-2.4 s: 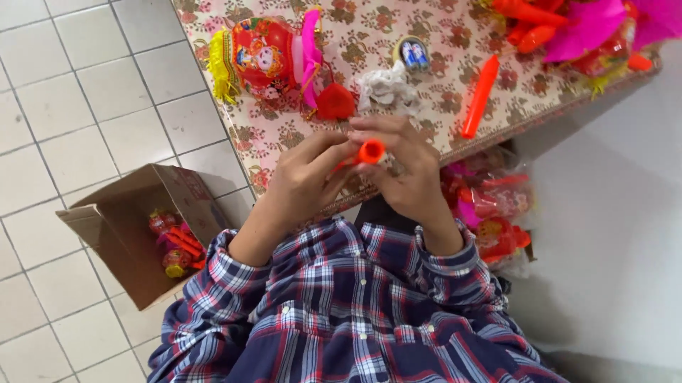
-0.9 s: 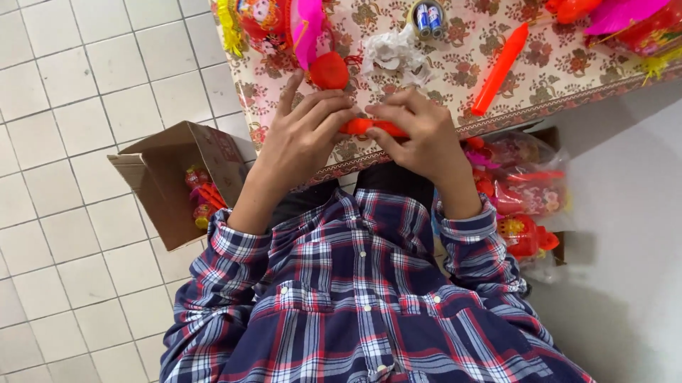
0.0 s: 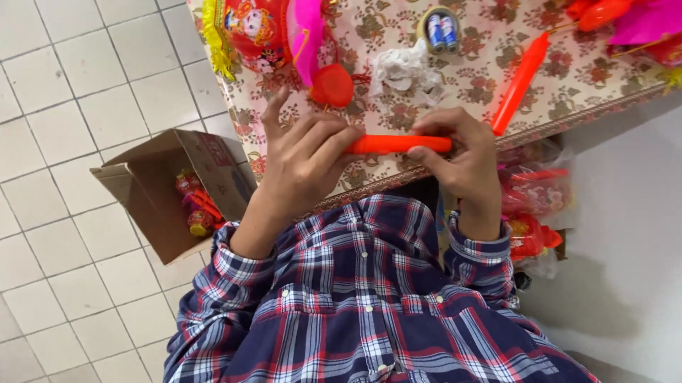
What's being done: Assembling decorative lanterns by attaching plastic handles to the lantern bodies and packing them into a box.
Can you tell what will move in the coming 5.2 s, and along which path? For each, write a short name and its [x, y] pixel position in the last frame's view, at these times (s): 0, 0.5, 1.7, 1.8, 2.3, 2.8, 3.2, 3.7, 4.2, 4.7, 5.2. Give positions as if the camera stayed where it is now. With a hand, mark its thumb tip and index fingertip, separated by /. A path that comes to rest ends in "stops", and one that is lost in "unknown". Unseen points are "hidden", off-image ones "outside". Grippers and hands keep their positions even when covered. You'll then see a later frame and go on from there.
red lantern with pink roof: [262, 26] [262, 26] [262, 26] [262, 26] [262, 26] [270, 22] [305, 72] [277, 83] [277, 73] [328, 105] [319, 107]
orange-red plastic handle: [392, 145] [389, 137] [386, 145] [387, 139] [396, 153] [411, 148] [430, 64] [382, 35] [329, 18] stops
crumpled white tissue: [405, 72] [405, 72] [405, 72] [405, 72] [405, 72] [405, 72] [405, 72] [405, 72] [391, 65] [418, 84] [385, 84]
left hand: [366, 139]/[359, 134] [360, 142]/[352, 128] [361, 139]/[353, 129] [358, 136]/[352, 126] [368, 150]/[368, 137] [249, 55]/outside [296, 76]/[296, 42] [244, 98]/[265, 71] [251, 105]/[235, 54] [336, 143]/[296, 60] [332, 142]/[295, 71]
right hand: [409, 146]/[419, 126] [424, 141]/[429, 127] [430, 135]/[425, 161] [416, 144]/[406, 129] [415, 149]/[421, 168] [437, 142]/[423, 157] [471, 93]/[448, 79] [384, 39]/[412, 26] [383, 71]/[406, 36] [409, 91]/[432, 66] [388, 80]/[395, 64]

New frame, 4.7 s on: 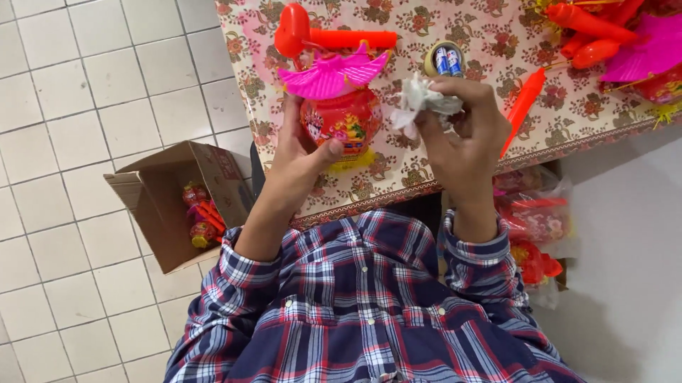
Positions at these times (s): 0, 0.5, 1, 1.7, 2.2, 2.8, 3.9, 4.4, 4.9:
red lantern with pink roof: [341, 115] [331, 118] [322, 113] [323, 104] [323, 114] [348, 137] [350, 121] [358, 121] [363, 126]
orange-red plastic handle: [352, 39] [352, 39] [352, 39] [351, 61] [360, 59] [379, 67] [391, 92] stops
crumpled white tissue: [424, 100] [394, 98] [360, 119] [354, 145] [372, 152] [396, 141] [383, 148] [389, 149] [412, 136]
left hand: [348, 147]/[315, 74] [343, 148]/[313, 85] [333, 143]/[307, 81] [335, 140]/[303, 78] [317, 144]/[287, 97] [371, 176]/[349, 115] [364, 167]/[337, 137] [362, 150]/[330, 110] [364, 155]/[329, 90]
right hand: [416, 106]/[438, 84] [397, 95]/[404, 81] [362, 115]/[359, 98] [352, 145]/[348, 134] [368, 148]/[372, 144] [389, 126]/[391, 122] [380, 147]/[377, 135] [379, 146]/[387, 134] [422, 141]/[414, 128]

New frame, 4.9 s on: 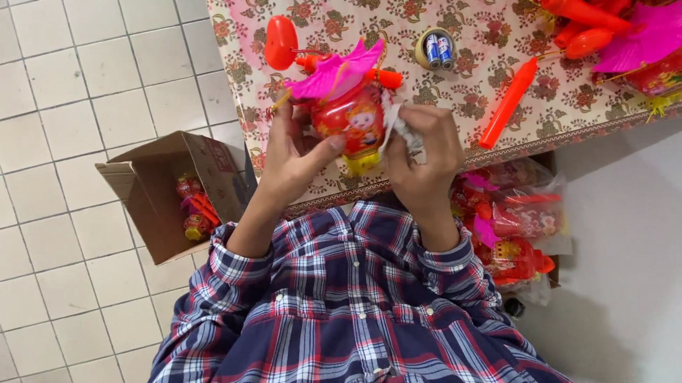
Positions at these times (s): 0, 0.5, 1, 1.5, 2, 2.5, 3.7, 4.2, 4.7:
red lantern with pink roof: [347, 113] [341, 117] [340, 118] [351, 118] [353, 115] [342, 107] [354, 120] [342, 129] [341, 123]
crumpled white tissue: [396, 122] [385, 139] [383, 124] [401, 121] [397, 132] [363, 130] [368, 155] [390, 141] [362, 145]
left hand: [348, 142]/[315, 77] [359, 162]/[321, 93] [364, 161]/[324, 99] [353, 143]/[331, 104] [363, 144]/[334, 118] [357, 141]/[333, 113] [350, 152]/[338, 103] [352, 155]/[321, 96] [361, 168]/[338, 95]
right hand: [407, 128]/[399, 114] [378, 136]/[381, 131] [379, 117]/[372, 106] [403, 113]/[399, 104] [396, 128]/[399, 120] [352, 144]/[342, 137] [355, 162]/[350, 155] [392, 128]/[396, 116] [353, 154]/[362, 141]

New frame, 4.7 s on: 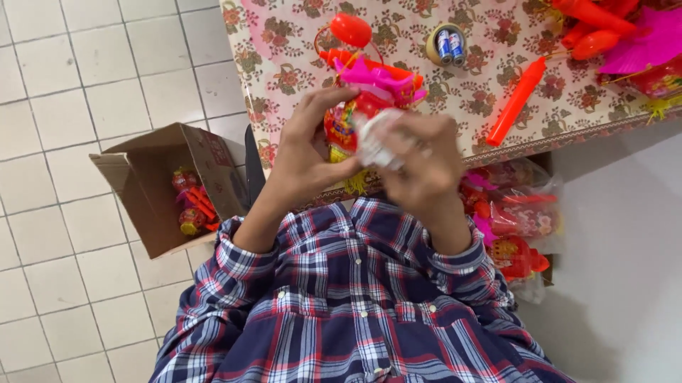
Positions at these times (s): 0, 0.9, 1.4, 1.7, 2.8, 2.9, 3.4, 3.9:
red lantern with pink roof: [357, 115] [360, 111] [356, 125] [343, 126] [358, 122] [357, 120] [364, 126] [365, 123]
orange-red plastic handle: [373, 66] [406, 78] hidden hidden [378, 161] stops
crumpled white tissue: [377, 138] [373, 140] [396, 118] [388, 133] [423, 138] [442, 128] [447, 117] [461, 125]
left hand: [376, 162]/[356, 87] [367, 145]/[324, 78] [373, 171]/[332, 85] [367, 155]/[311, 85] [366, 156]/[318, 77] [363, 153]/[314, 72] [367, 160]/[328, 75] [367, 158]/[326, 69]
right hand: [368, 147]/[378, 134] [371, 145]/[377, 128] [393, 128]/[394, 112] [375, 149]/[377, 137] [414, 138]/[416, 123] [430, 123]/[439, 108] [439, 110]/[460, 94] [459, 115]/[466, 105]

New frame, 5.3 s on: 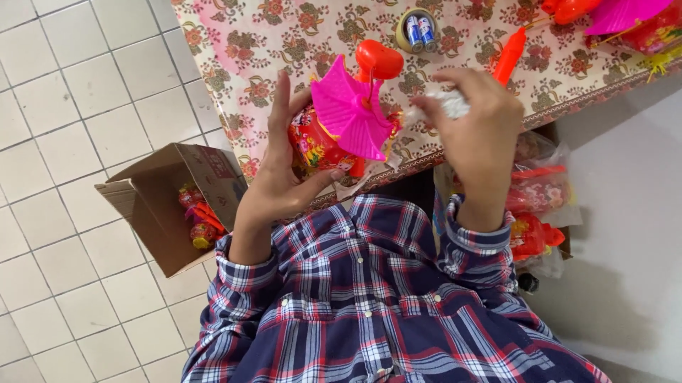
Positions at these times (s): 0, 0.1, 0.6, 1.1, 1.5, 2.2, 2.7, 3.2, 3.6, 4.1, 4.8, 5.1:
red lantern with pink roof: [330, 130] [330, 129] [331, 129] [334, 129] [338, 133] [342, 125] [331, 113] [342, 128] [336, 128] [340, 131] [312, 113] [310, 111]
crumpled white tissue: [443, 106] [458, 99] [391, 126] [484, 98] [408, 134] [459, 95] [378, 135] [396, 116] [423, 91] [419, 84] [419, 51] [402, 50]
left hand: [340, 162]/[283, 78] [341, 162]/[284, 79] [341, 161]/[286, 77] [347, 166]/[323, 101] [337, 180]/[318, 112] [343, 160]/[326, 117] [332, 136]/[336, 114] [338, 145]/[357, 138] [340, 150]/[346, 139] [330, 146]/[344, 141] [322, 172]/[267, 103] [314, 169]/[258, 104]
right hand: [410, 97]/[434, 78] [438, 82]/[462, 71] [379, 136]/[389, 121] [500, 72]/[504, 72] [394, 123]/[397, 117] [461, 82]/[466, 78] [352, 141]/[361, 121] [379, 113]/[386, 112] [410, 84]/[423, 83] [400, 65]/[410, 63] [418, 29]/[420, 30] [435, 62]/[406, 38]

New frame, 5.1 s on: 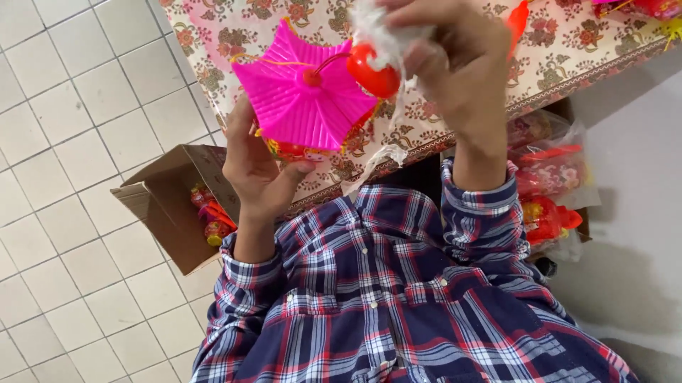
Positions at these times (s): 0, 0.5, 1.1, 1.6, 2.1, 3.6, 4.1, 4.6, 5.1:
red lantern with pink roof: [300, 106] [290, 106] [265, 93] [253, 90] [251, 86] [216, 132] [89, 274] [166, 249] [211, 230]
orange-red plastic handle: hidden [331, 139] [315, 126] [298, 122] [302, 106] [264, 127] [115, 262] [189, 230] [223, 225]
crumpled white tissue: [386, 37] [377, 51] [348, 97] [311, 140] [321, 111] [388, 31] [388, 31] hidden hidden
left hand: [308, 165]/[248, 102] [299, 152]/[235, 92] [277, 117]/[218, 67] [247, 108]/[213, 65] [209, 112]/[219, 72] [194, 174]/[180, 107] [89, 299]/[76, 261] [166, 252]/[145, 260] [216, 240]/[206, 235]
right hand: [418, 47]/[391, 23] [377, 70]/[363, 28] [344, 117]/[346, 90] [297, 168]/[301, 159] [305, 123]/[300, 109] [278, 137]/[288, 107] [122, 268]/[113, 240] [195, 233]/[186, 225] [230, 229]/[221, 225]

